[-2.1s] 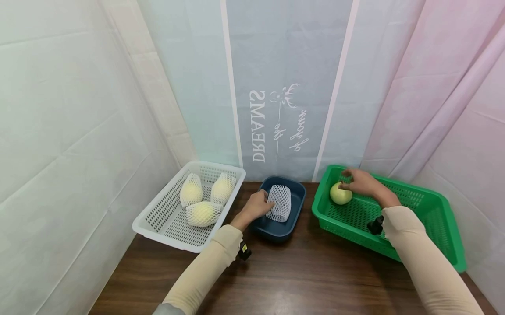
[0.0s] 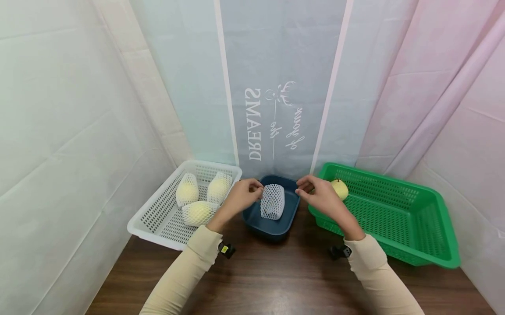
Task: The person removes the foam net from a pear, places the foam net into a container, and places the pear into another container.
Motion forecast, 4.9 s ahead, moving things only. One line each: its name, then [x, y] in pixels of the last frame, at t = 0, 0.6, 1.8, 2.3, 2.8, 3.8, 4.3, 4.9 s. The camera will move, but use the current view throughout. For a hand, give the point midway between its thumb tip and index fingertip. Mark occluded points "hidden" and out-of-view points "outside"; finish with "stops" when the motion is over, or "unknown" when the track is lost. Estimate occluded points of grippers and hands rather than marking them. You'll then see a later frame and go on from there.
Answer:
left hand: [267, 190] [258, 186] [236, 172] [229, 171] [225, 172] [224, 176] [224, 179] [223, 180]
right hand: [301, 190] [284, 191] [248, 200] [244, 200] [238, 200] [234, 198] [232, 199] [229, 199]

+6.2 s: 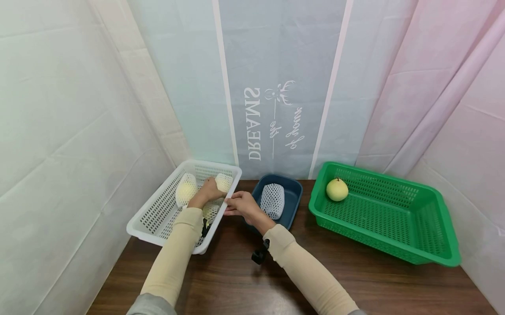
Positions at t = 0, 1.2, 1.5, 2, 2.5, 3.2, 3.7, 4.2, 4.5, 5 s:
yellow pear: [222, 185] [221, 183] [221, 182] [220, 181] [220, 179] [221, 178] [221, 176] [221, 175] stops
white foam net: [223, 183] [222, 181] [222, 181] [221, 180] [221, 179] [222, 177] [221, 176] [222, 174] stops
left hand: [223, 188] [221, 183] [221, 183] [220, 182] [220, 180] [222, 179] [223, 177] [224, 176] [224, 175] [226, 172]
right hand: [228, 201] [228, 201] [227, 201] [228, 201] [228, 202] [228, 201] [228, 201] [228, 200] [235, 195] [241, 187]

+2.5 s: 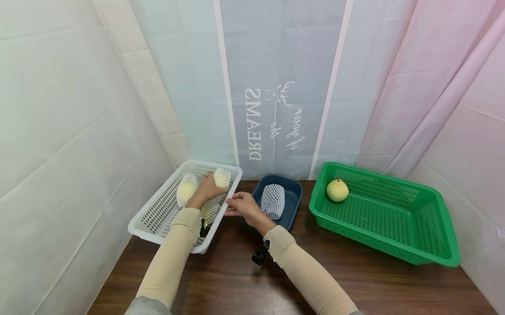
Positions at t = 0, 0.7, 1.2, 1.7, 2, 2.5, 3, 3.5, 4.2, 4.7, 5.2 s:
yellow pear: [221, 179] [222, 178] [221, 176] [222, 175] [222, 173] [224, 171] [230, 170] [235, 171] [241, 172] [247, 177] [250, 181]
white foam net: [222, 179] [223, 177] [222, 176] [222, 174] [223, 173] [225, 170] [231, 170] [236, 171] [242, 175] [248, 180] [251, 184]
left hand: [221, 181] [223, 179] [223, 177] [225, 176] [225, 175] [227, 172] [234, 172] [243, 171] [251, 173] [251, 174] [255, 178]
right hand: [228, 201] [228, 201] [228, 201] [229, 200] [235, 195] [241, 187] [244, 180] [249, 177] [256, 176] [262, 178] [268, 181]

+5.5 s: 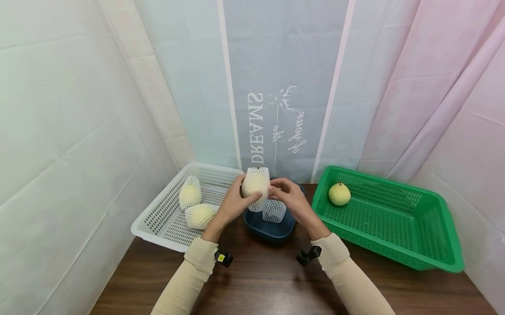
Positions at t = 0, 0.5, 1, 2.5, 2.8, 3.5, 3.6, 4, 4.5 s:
yellow pear: [256, 186] [259, 188] [263, 192] [270, 214] [271, 219] [274, 227] [275, 229] [276, 235] [277, 243]
white foam net: [256, 188] [260, 190] [263, 194] [271, 216] [272, 222] [275, 230] [275, 232] [276, 238] [277, 246]
left hand: [259, 183] [263, 186] [266, 190] [274, 213] [276, 219] [279, 228] [280, 230] [280, 237] [281, 245]
right hand: [272, 186] [276, 188] [280, 191] [288, 215] [289, 221] [292, 229] [292, 230] [292, 236] [294, 244]

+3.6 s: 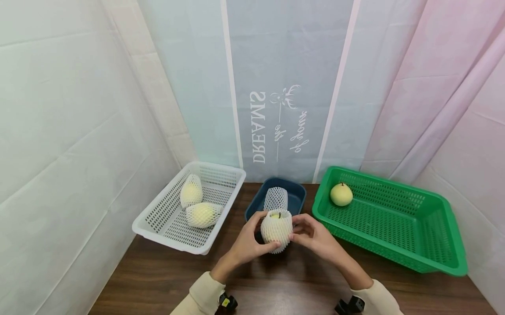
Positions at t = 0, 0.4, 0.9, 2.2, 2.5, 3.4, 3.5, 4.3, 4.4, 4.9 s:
yellow pear: [276, 229] [277, 236] [278, 244] [280, 252] [280, 255] stops
white foam net: [276, 232] [277, 238] [278, 246] [280, 255] [280, 258] stops
left hand: [281, 231] [281, 237] [282, 246] [282, 258] stops
right hand: [294, 231] [294, 237] [295, 245] [296, 255] [297, 258] [296, 260] [297, 260] [290, 240] [287, 242] [285, 251]

